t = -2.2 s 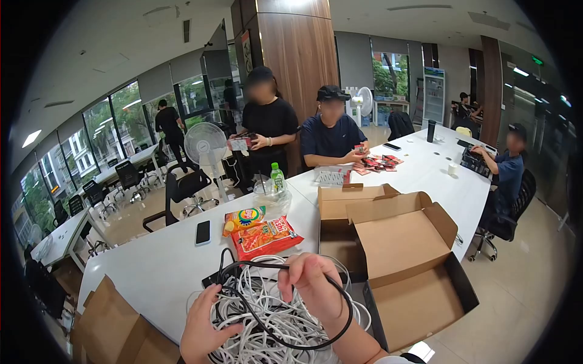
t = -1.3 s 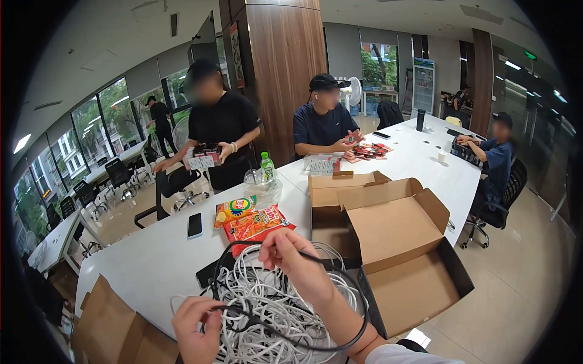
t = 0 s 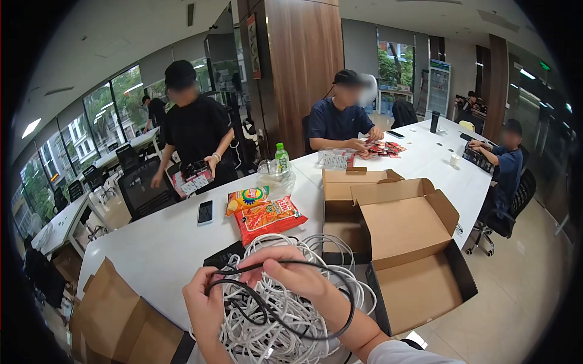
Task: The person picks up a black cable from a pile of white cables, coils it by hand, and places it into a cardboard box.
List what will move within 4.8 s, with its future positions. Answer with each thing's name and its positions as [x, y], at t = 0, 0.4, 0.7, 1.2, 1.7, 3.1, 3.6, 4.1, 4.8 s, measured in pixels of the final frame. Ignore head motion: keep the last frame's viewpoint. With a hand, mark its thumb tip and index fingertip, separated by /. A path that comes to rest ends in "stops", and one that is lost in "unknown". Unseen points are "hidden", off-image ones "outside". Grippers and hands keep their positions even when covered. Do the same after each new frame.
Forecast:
black cable: [287, 262] [171, 274] [165, 270] [166, 269] [163, 276] [191, 268] [181, 273] [177, 270] [176, 268]
left hand: [219, 284]/[219, 274] [166, 273]/[178, 275] [155, 273]/[167, 273] [160, 273]/[166, 274] [137, 302]/[135, 296] [142, 306]/[153, 301] [130, 298]/[136, 296] [125, 304]/[133, 304] [131, 315]/[134, 308]
right hand: [264, 264]/[244, 265] [229, 290]/[221, 268] [224, 294]/[218, 286] [226, 309]/[212, 299] [246, 310]/[241, 301] [236, 286]/[232, 264] [246, 275]/[236, 242] [243, 268]/[235, 257] [233, 275]/[241, 261]

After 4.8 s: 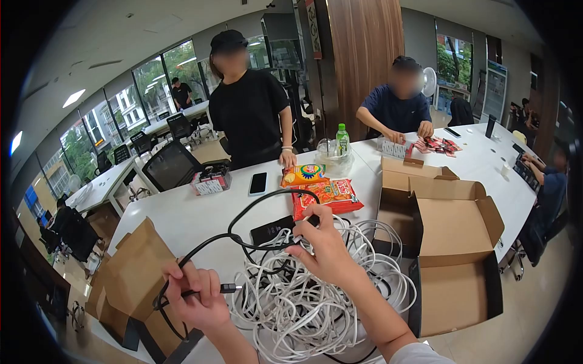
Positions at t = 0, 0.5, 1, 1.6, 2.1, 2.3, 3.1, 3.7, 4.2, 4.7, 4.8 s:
black cable: [231, 235] [251, 232] [235, 227] [250, 238] [242, 243] [247, 239] [267, 266] [272, 238] [293, 238] [271, 256] [270, 259]
left hand: [171, 280]/[176, 272] [244, 250]/[249, 240] [214, 253]/[226, 231] [247, 244]/[249, 240] [209, 248]/[240, 238] [215, 249]/[244, 234] [241, 270]/[272, 257] [149, 269]/[150, 243] [156, 261]/[155, 235] [159, 260]/[152, 235] [163, 258]/[158, 234]
right hand: [290, 249]/[301, 235] [300, 255]/[313, 244] [299, 239]/[311, 229] [278, 261]/[276, 248] [302, 267]/[278, 229] [297, 261]/[281, 223] [301, 238]/[308, 212] [352, 202]/[367, 183] [359, 201]/[363, 189] [325, 262]/[326, 259] [297, 259]/[292, 235]

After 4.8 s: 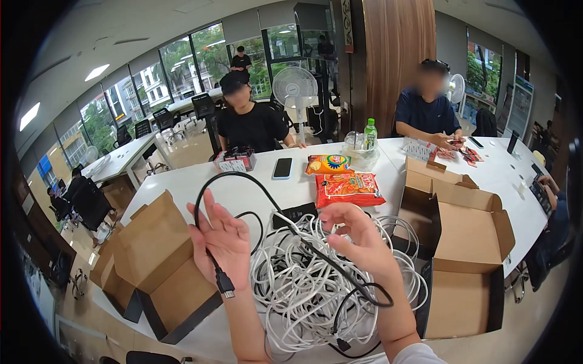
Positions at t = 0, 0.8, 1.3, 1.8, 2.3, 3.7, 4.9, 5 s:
black cable: [301, 239] [297, 237] [304, 243] [313, 256] [327, 261] [325, 236] [352, 201] [366, 186]
left hand: [189, 229]/[187, 204] [170, 235]/[165, 212] [167, 237]/[163, 211] [180, 237]/[180, 213] [276, 236]/[274, 206] [213, 243]/[222, 224] [292, 246]/[304, 244] [290, 251]/[302, 238]
right hand: [328, 242]/[325, 217] [315, 254]/[319, 247] [319, 251]/[317, 248] [313, 254]/[311, 248] [312, 256]/[311, 244] [319, 274]/[320, 244] [361, 227]/[351, 202] [374, 220]/[367, 188]

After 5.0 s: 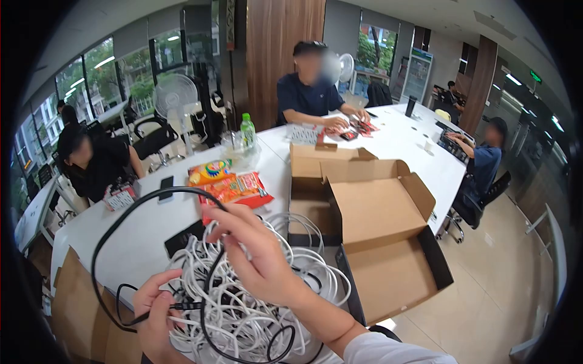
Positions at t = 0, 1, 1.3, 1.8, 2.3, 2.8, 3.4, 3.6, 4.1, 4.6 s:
black cable: [217, 202] [234, 205] [229, 190] [190, 172] [236, 227] [230, 235] [246, 237] [237, 228] [255, 205] [211, 242]
left hand: [164, 295]/[174, 276] [194, 299]/[192, 284] [209, 307]/[209, 289] [204, 298]/[201, 288] [222, 294]/[220, 294] [207, 289]/[211, 280] [182, 294]/[191, 296] [175, 288]/[184, 290] [165, 278]/[175, 289] [160, 282]/[174, 282]
right hand: [232, 243]/[207, 209] [241, 235]/[244, 220] [243, 238]/[267, 216] [197, 280]/[186, 267] [216, 245]/[216, 235] [206, 249]/[204, 246] [311, 187]/[297, 189] [296, 187]/[289, 187] [259, 207]/[282, 169] [204, 257]/[198, 243]

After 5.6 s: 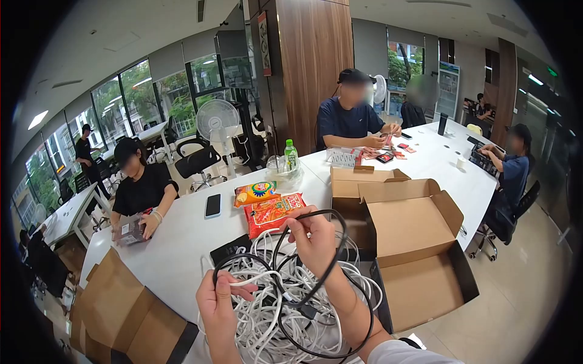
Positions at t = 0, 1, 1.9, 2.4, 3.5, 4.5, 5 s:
black cable: [305, 217] [295, 260] [283, 267] [291, 258] [282, 278] [274, 279] [297, 258]
left hand: [220, 274]/[234, 282] [293, 300]/[269, 266] [153, 285]/[152, 269] [151, 286]/[150, 272] [145, 271]/[146, 257] [129, 290]/[129, 258] [168, 298]/[170, 261]
right hand: [290, 218]/[292, 218] [298, 223]/[304, 218] [302, 211]/[289, 227] [345, 197]/[329, 201] [303, 327]/[286, 327] [302, 246]/[321, 252] [283, 264]/[304, 268]

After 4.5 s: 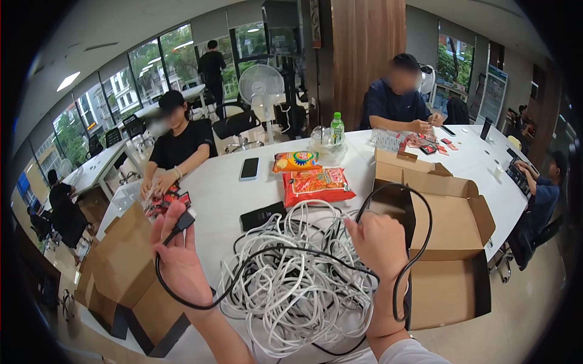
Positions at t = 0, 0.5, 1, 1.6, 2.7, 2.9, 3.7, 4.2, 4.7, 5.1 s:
black cable: [319, 254] [346, 235] [375, 258] [346, 238] [301, 219] [304, 216] [281, 255] [280, 251] [286, 244] [303, 251]
left hand: [150, 250]/[156, 213] [197, 263]/[205, 221] [259, 252]/[260, 222] [275, 287]/[299, 274] [207, 243]/[206, 227] [208, 252]/[220, 216] [196, 239]/[220, 256] [214, 258]/[218, 270] [165, 250]/[179, 267] [215, 240]/[221, 259]
right hand: [349, 223]/[366, 233] [330, 239]/[347, 247] [302, 311]/[282, 294] [357, 238]/[355, 210] [305, 227]/[288, 240] [298, 226]/[278, 231] [281, 276]/[292, 281] [279, 270]/[289, 270] [283, 284]/[291, 262] [304, 227]/[292, 215]

